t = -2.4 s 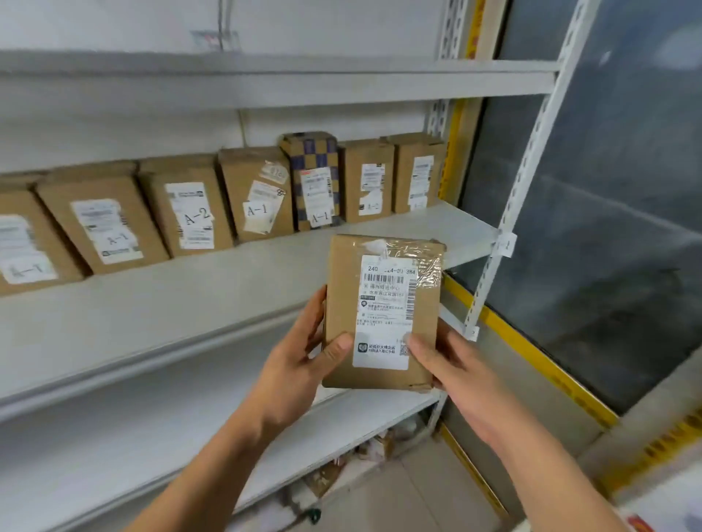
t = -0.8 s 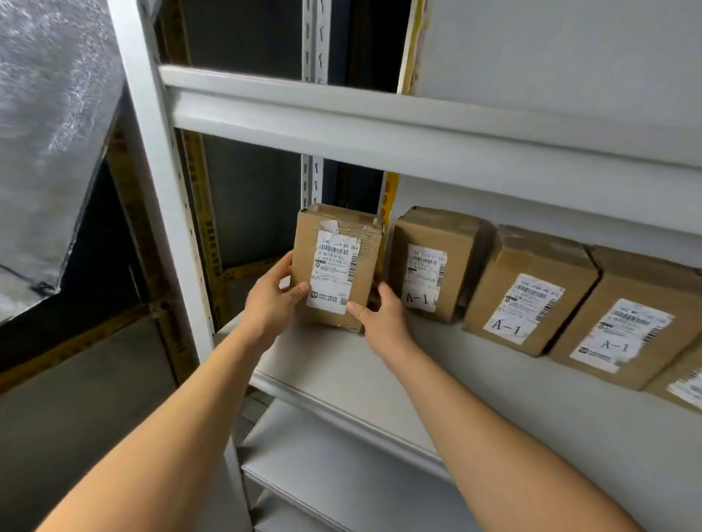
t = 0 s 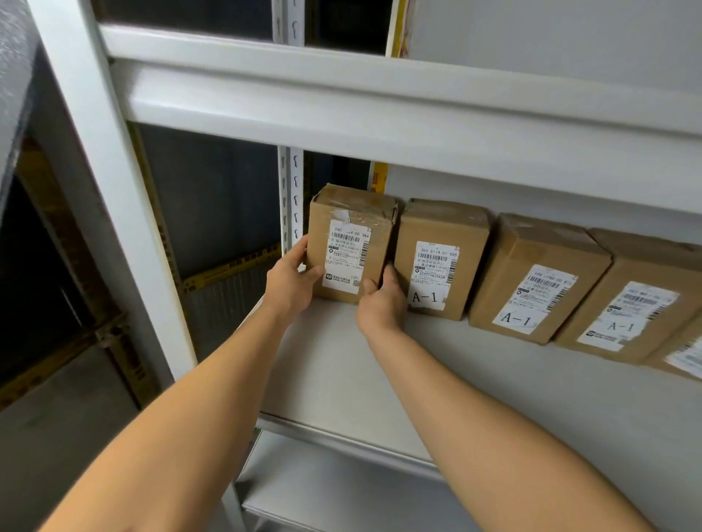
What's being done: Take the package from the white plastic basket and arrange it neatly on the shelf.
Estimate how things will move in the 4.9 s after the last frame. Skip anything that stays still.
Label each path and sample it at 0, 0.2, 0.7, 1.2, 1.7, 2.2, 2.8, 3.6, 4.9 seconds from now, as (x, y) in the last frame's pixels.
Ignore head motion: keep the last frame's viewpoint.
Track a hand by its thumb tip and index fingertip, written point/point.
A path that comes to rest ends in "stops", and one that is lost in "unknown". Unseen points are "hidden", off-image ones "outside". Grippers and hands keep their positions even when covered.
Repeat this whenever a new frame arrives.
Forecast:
cardboard box with taped top and white label: (350, 246) (352, 246) (337, 259) (337, 259) hidden hidden hidden hidden hidden
left hand: (318, 269)/(313, 233) (321, 269)/(314, 233) (368, 303)/(356, 298) outside outside unknown
right hand: (370, 280)/(389, 263) (373, 280)/(392, 262) (424, 323)/(428, 309) outside unknown

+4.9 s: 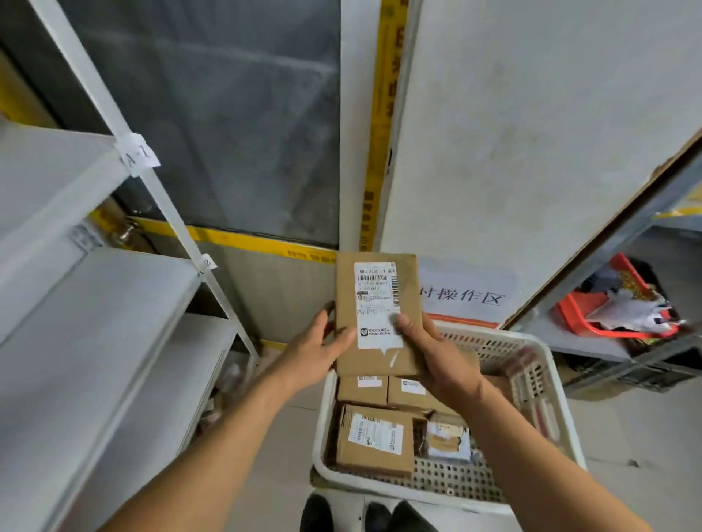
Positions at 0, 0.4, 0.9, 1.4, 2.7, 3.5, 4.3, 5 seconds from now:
cardboard box with white shipping label: (378, 314) (290, 304) outside outside outside outside stops
left hand: (357, 328)/(339, 305) (268, 330)/(239, 295) outside outside outside (67, 269)/(57, 243) (396, 411)/(386, 385) (456, 416)/(449, 412)
right hand: (393, 321)/(393, 306) (311, 304)/(311, 280) outside outside outside (139, 269)/(149, 239) (439, 429)/(447, 411) (475, 398)/(487, 404)

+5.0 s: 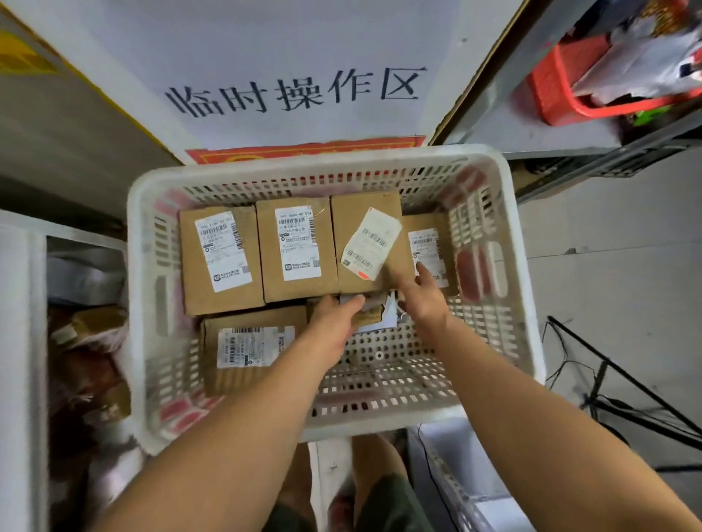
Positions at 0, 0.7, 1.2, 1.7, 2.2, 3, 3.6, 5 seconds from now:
cardboard box with slanted red-marked label: (371, 241) (389, 256) (381, 347) outside hidden hidden hidden hidden
left hand: (364, 301)/(357, 293) (370, 305)/(374, 309) (354, 396)/(337, 258) unknown
right hand: (392, 267)/(412, 264) (404, 263)/(441, 260) (385, 310)/(347, 194) unknown

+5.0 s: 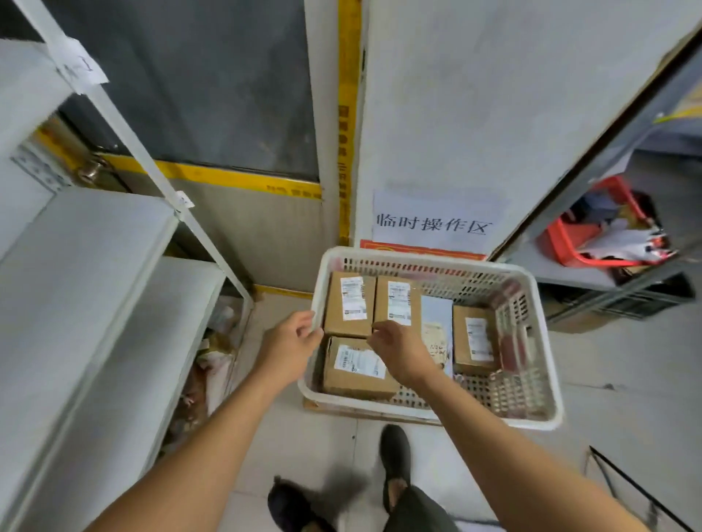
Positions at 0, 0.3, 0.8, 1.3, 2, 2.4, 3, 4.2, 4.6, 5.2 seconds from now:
cardboard box with white shipping label: (398, 306) (398, 306) (400, 303) (423, 309) (347, 257) (108, 240) outside outside outside outside
left hand: (320, 329)/(316, 314) (384, 328)/(371, 317) (399, 325)/(384, 312) (402, 320)/(392, 313) (337, 273)/(310, 243) (63, 297)/outside unknown
right hand: (368, 334)/(372, 323) (424, 333)/(425, 327) (421, 320)/(427, 318) (435, 316)/(436, 317) (382, 256)/(372, 232) (161, 239)/(151, 192) outside outside outside (151, 289)/(151, 277)

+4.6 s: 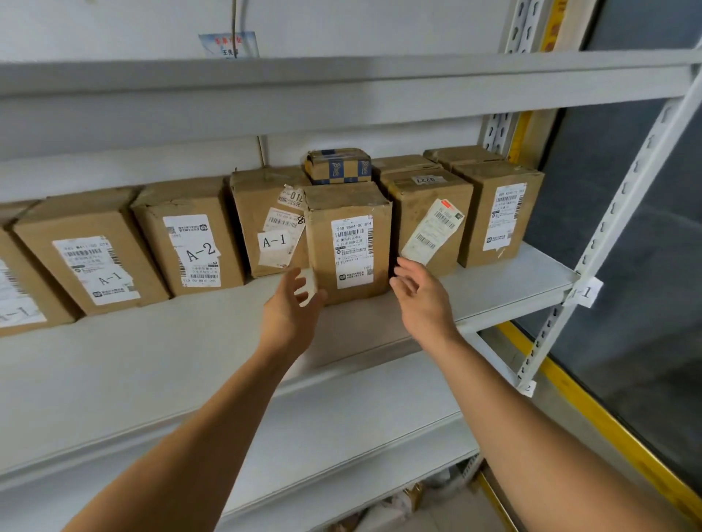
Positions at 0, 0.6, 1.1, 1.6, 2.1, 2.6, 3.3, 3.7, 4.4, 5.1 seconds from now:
cardboard box with shiny tape and white label: outside outside outside outside outside outside outside (530, 456) (219, 301) (258, 259)
left hand: (324, 289)/(300, 267) (473, 513)/(473, 482) outside outside outside outside outside outside/(455, 437) (205, 370)/(162, 305) (235, 317)/(217, 265)
right hand: (393, 279)/(398, 258) outside outside outside outside outside outside outside/(653, 480) (260, 356)/(270, 291) (294, 299)/(307, 255)

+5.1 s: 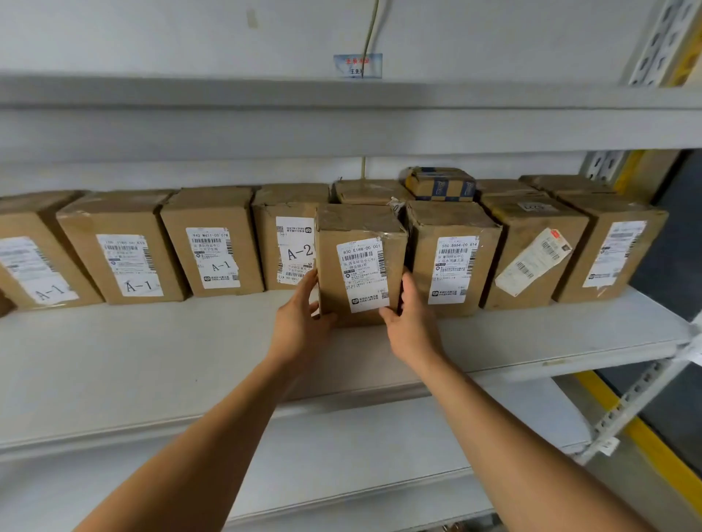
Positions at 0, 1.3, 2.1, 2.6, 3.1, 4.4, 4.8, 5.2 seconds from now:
cardboard box with torn top edge: outside outside outside outside outside outside (266, 346) (245, 302)
left hand: (331, 318)/(321, 266) outside outside outside outside outside/(412, 485) (196, 382)/(189, 312) (198, 336)/(185, 281)
right hand: (383, 309)/(402, 268) outside outside outside outside outside (308, 397)/(307, 355) (275, 335)/(279, 318)

